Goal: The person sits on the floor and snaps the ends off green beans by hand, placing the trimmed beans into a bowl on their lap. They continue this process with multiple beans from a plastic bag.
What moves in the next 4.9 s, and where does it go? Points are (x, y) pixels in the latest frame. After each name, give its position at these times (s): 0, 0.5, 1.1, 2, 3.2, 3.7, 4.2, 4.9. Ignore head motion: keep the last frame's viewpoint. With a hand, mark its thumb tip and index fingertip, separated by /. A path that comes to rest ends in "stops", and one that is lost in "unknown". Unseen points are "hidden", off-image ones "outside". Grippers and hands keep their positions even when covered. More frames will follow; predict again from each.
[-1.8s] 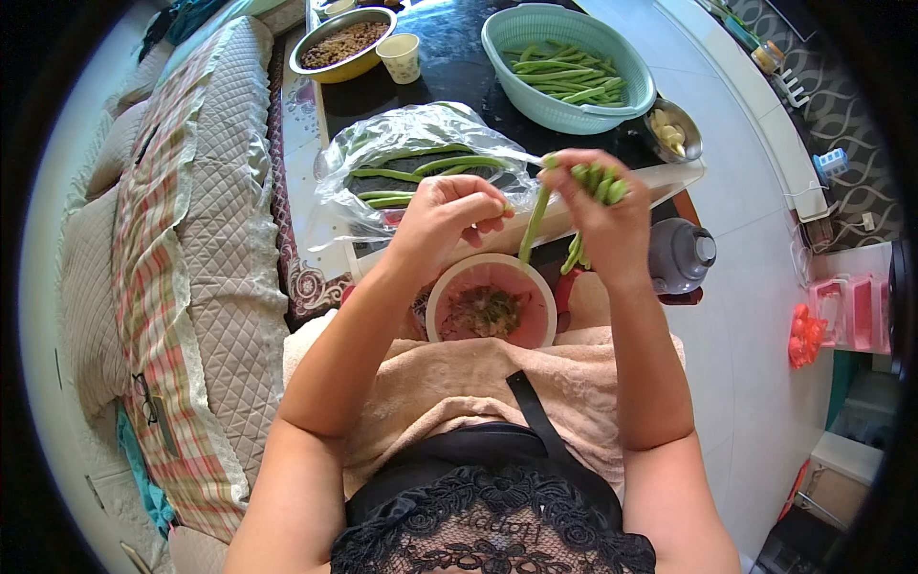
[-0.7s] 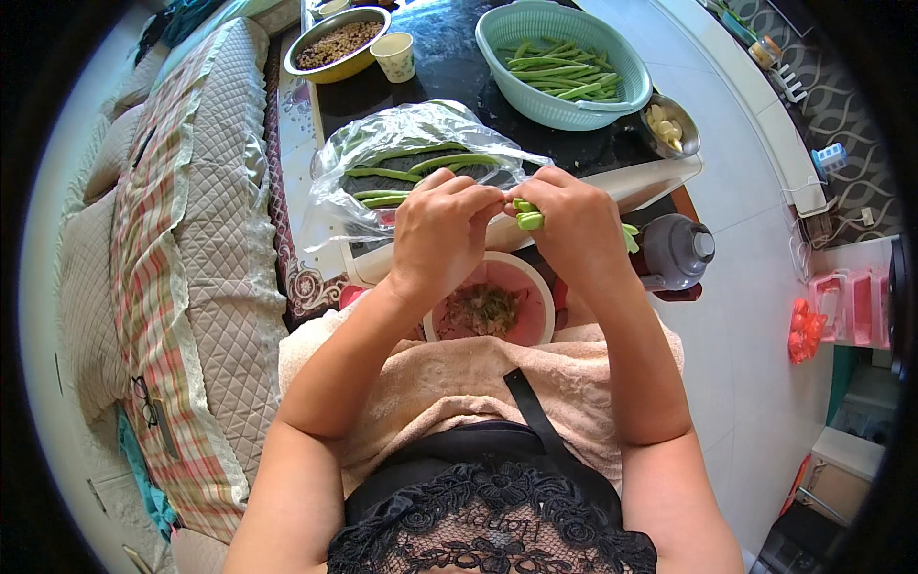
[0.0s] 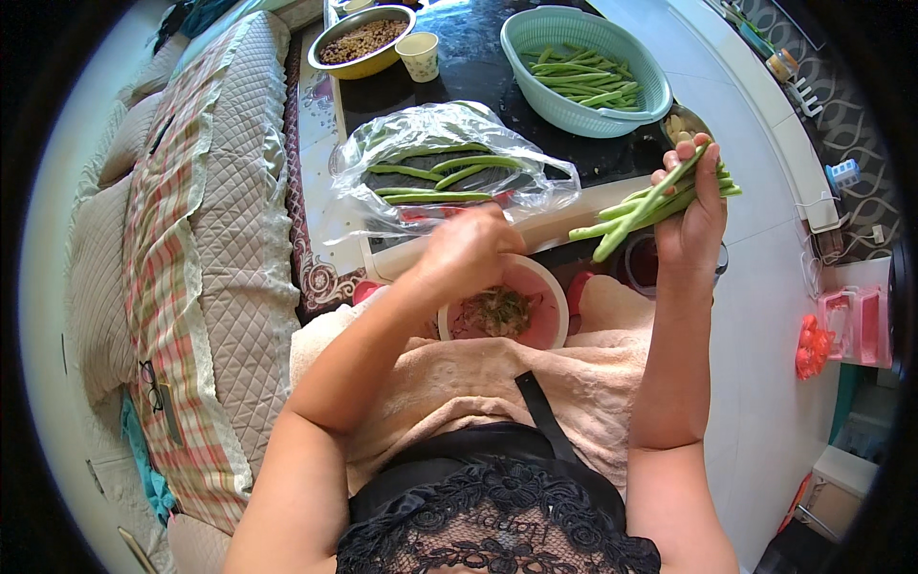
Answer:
bunch of green beans: (660, 204) (632, 219) (611, 196) (572, 217) (558, 223) (627, 208) (633, 206) (614, 197)
green bean: (436, 198) (465, 190) (554, 208) (526, 196) (541, 207) (620, 186) hidden hidden
long green bean: hidden hidden hidden hidden hidden hidden (463, 162) (473, 142)
left hand: (511, 259)/(517, 249) (453, 190)/(455, 183) (537, 201)/(534, 186) (513, 198)/(520, 197) (504, 202)/(512, 195) (524, 267)/(532, 257) (439, 171)/(438, 166) (441, 153)/(438, 140)
right hand: (720, 152)/(695, 137) (659, 142)/(644, 147) (556, 183)/(561, 164) (541, 207)/(542, 190) (546, 214)/(537, 196) (672, 144)/(658, 136) (710, 153)/(683, 135) (557, 186)/(568, 159)

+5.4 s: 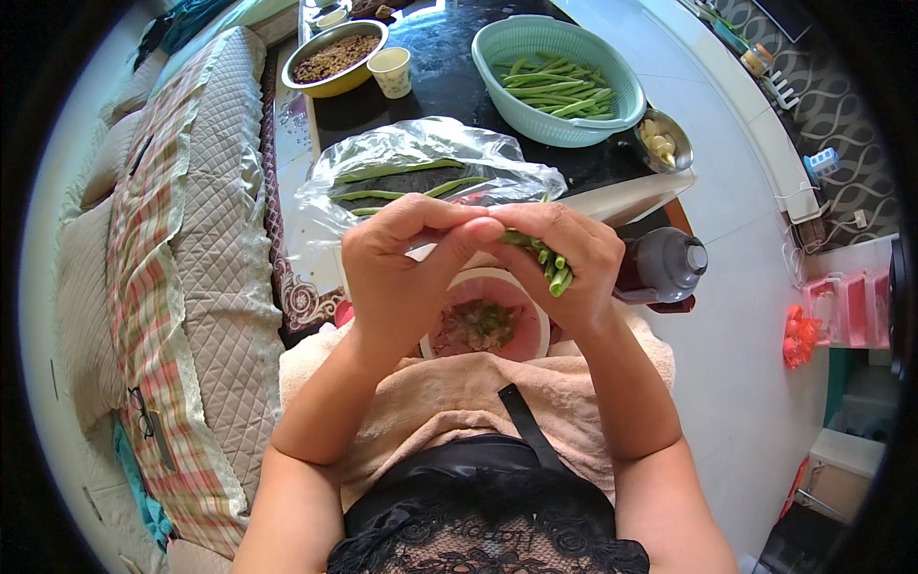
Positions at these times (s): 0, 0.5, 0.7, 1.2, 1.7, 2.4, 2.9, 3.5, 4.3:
bunch of green beans: (551, 264) (518, 273) (530, 259) (603, 224) (592, 235) (590, 241) (542, 237) (545, 239) (617, 194)
long green bean: (512, 237) (552, 195) (481, 231) (585, 176) (566, 198) (562, 193) (501, 220) (505, 214) (609, 171)
left hand: (488, 234)/(476, 216) (454, 243)/(445, 244) (448, 229)/(459, 233) (470, 266)/(475, 259) (487, 229)/(490, 217) (489, 218)/(494, 201) (469, 218)/(479, 210) (487, 223)/(490, 210) (469, 239)/(460, 241)
right hand: (486, 245)/(494, 211) (491, 275)/(479, 227) (486, 259)/(486, 220) (669, 154)/(652, 143) (634, 152)/(619, 147) (634, 157)/(617, 156) (516, 227)/(515, 204) (506, 224)/(510, 207) (670, 139)/(659, 135)

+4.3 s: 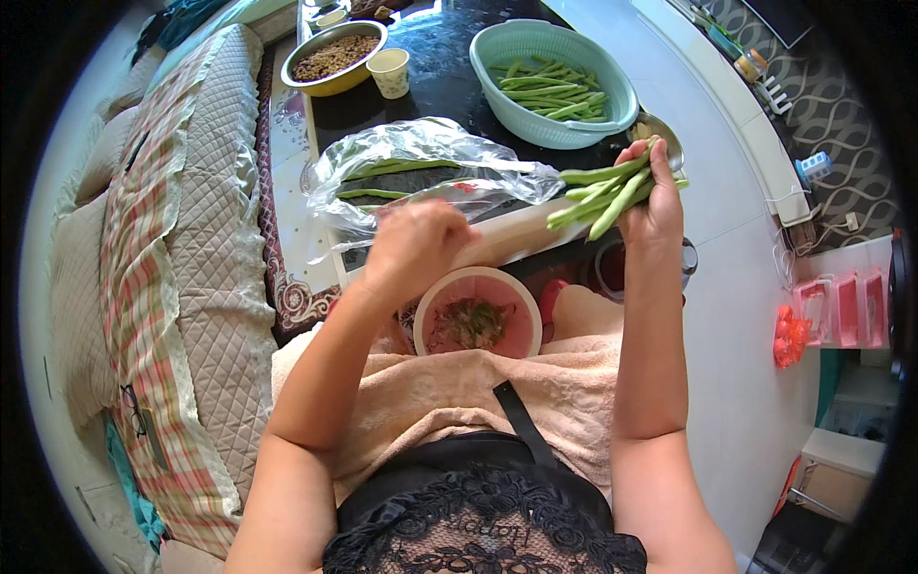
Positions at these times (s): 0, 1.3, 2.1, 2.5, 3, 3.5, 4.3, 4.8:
bunch of green beans: (611, 194) (551, 90) stops
green bean: hidden hidden (473, 168) (530, 219) (515, 217) (538, 223) (569, 189) (556, 162)
green bean: hidden hidden hidden (427, 178) (352, 208) (449, 212) (473, 238) (445, 214)
left hand: (466, 237)/(456, 239) (392, 208)/(396, 198) (445, 195)/(447, 179) (464, 173)/(473, 143) (465, 210)/(476, 201) (491, 215)/(496, 208) (519, 244)/(515, 226) (492, 214)/(497, 217)
right hand: (663, 142)/(652, 138) (497, 231)/(484, 219) (487, 179)/(484, 155) (512, 175)/(494, 183) (496, 207)/(499, 200) (537, 172)/(534, 163) (632, 146)/(625, 137) (511, 212)/(499, 193)

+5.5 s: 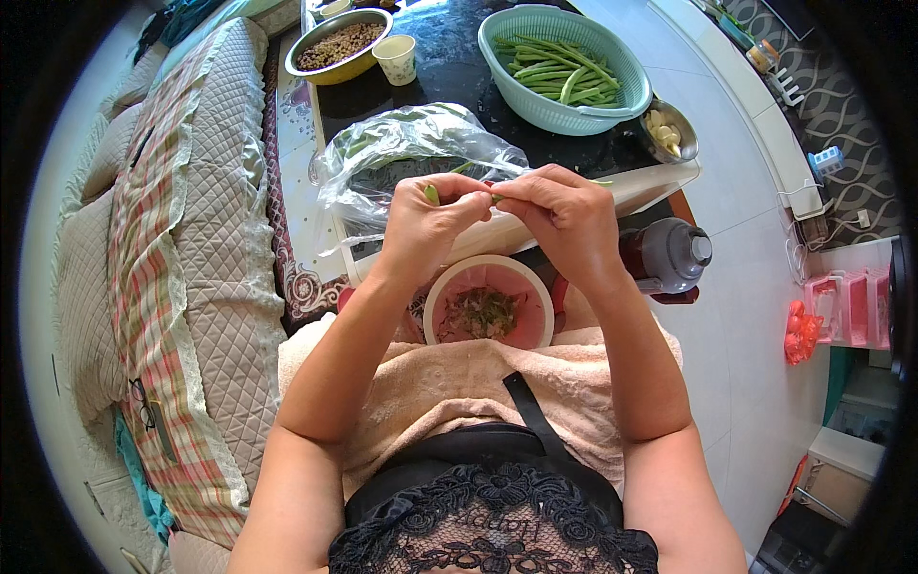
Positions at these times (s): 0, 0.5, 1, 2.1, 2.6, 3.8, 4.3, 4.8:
green bean: (505, 198) (502, 189) (558, 169) (553, 182) (554, 189) (624, 175) (669, 193) (639, 189)
green bean: (432, 195) (444, 246) (433, 242) (472, 235) (509, 206) (544, 186) (635, 160) (586, 164)
left hand: (488, 199)/(495, 195) (480, 190)/(491, 189) (486, 208)/(492, 209) (502, 260)/(506, 162) (500, 211)/(496, 160) (491, 216)/(497, 219) (472, 264)/(469, 264) (508, 203)/(515, 177)
right hand: (507, 203)/(500, 189) (508, 198)/(502, 180) (599, 142)/(591, 129) (508, 198)/(506, 186) (500, 197)/(506, 183) (573, 149)/(574, 136) (698, 138)/(692, 131) (650, 134)/(644, 124)

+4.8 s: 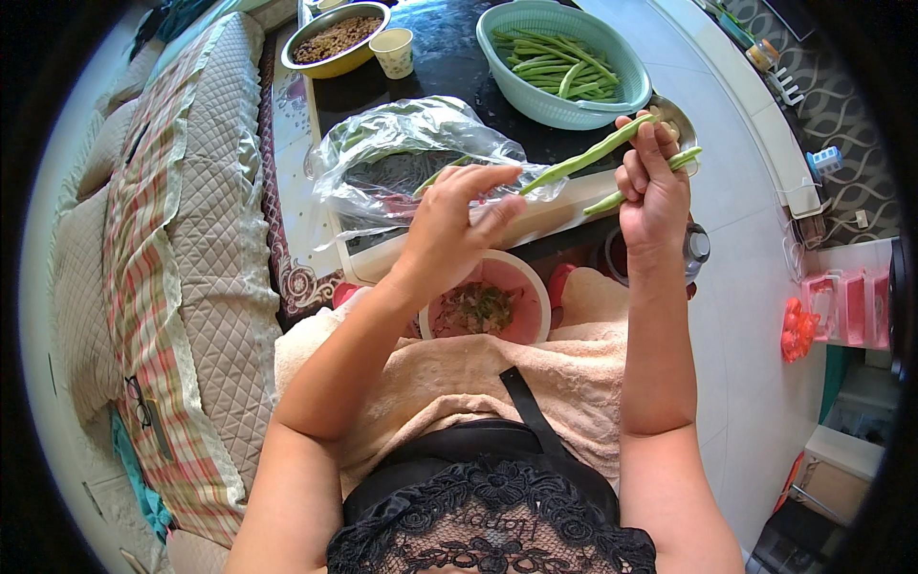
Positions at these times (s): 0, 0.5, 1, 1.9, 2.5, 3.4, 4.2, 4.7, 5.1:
green bean: (638, 184) (537, 202) (583, 174) (686, 179) (665, 180) (606, 162) (576, 180) (645, 178) (637, 161)
green bean: (585, 158) (508, 181) (514, 194) (680, 156) (656, 177) (587, 158) (561, 172) (642, 171) (623, 155)
short green bean: (435, 178) (435, 178) (435, 178) (435, 178) (444, 168) (533, 150) (542, 215) (618, 155) (563, 171)
left hand: (506, 197)/(513, 171) (484, 188)/(487, 182) (488, 188)/(491, 180) (506, 270)/(502, 254) (426, 179)/(418, 171) (504, 187)/(506, 177) (494, 177)/(502, 177) (488, 273)/(497, 266) (533, 224)/(530, 200)
right hand: (651, 129)/(644, 119) (529, 192)/(518, 171) (532, 162)/(531, 152) (731, 152)/(722, 140) (714, 130)/(691, 129) (537, 144)/(532, 135) (521, 161)/(520, 155) (647, 118)/(639, 113) (589, 127)/(584, 125)

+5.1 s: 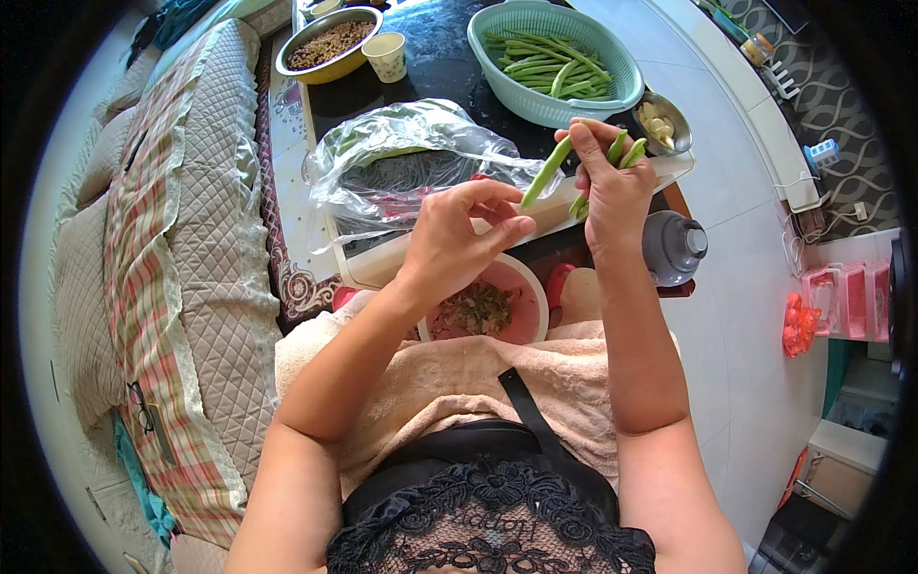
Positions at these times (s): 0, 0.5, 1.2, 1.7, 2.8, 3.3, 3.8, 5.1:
clear plastic bag: (410, 164) (410, 164) (410, 164) (410, 164) (404, 157) (410, 157) (421, 165) (385, 168)
green bean: (628, 158) (578, 174) (529, 203) (621, 177) (528, 164) (511, 177) (559, 152) hidden
green bean: (614, 152) (567, 157) (514, 192) (615, 170) (520, 157) (505, 170) (553, 145) hidden
short green bean: (548, 169) (515, 175) (485, 187) (620, 135) hidden hidden hidden hidden
handful of green beans: hidden hidden hidden hidden (410, 135) (412, 146) (413, 153) (474, 197)
left hand: (526, 224)/(522, 201) (476, 195)/(479, 192) (470, 188)/(484, 191) (473, 274)/(476, 273) (392, 146)/(385, 106) (394, 152)/(402, 135) (382, 172)/(392, 151) (509, 206)/(510, 183)
right hand: (579, 125)/(574, 124) (539, 144)/(547, 115) (499, 191)/(489, 174) (669, 124)/(649, 106) (480, 183)/(499, 151) (468, 195)/(485, 181) (525, 158)/(545, 149) (499, 158)/(497, 161)

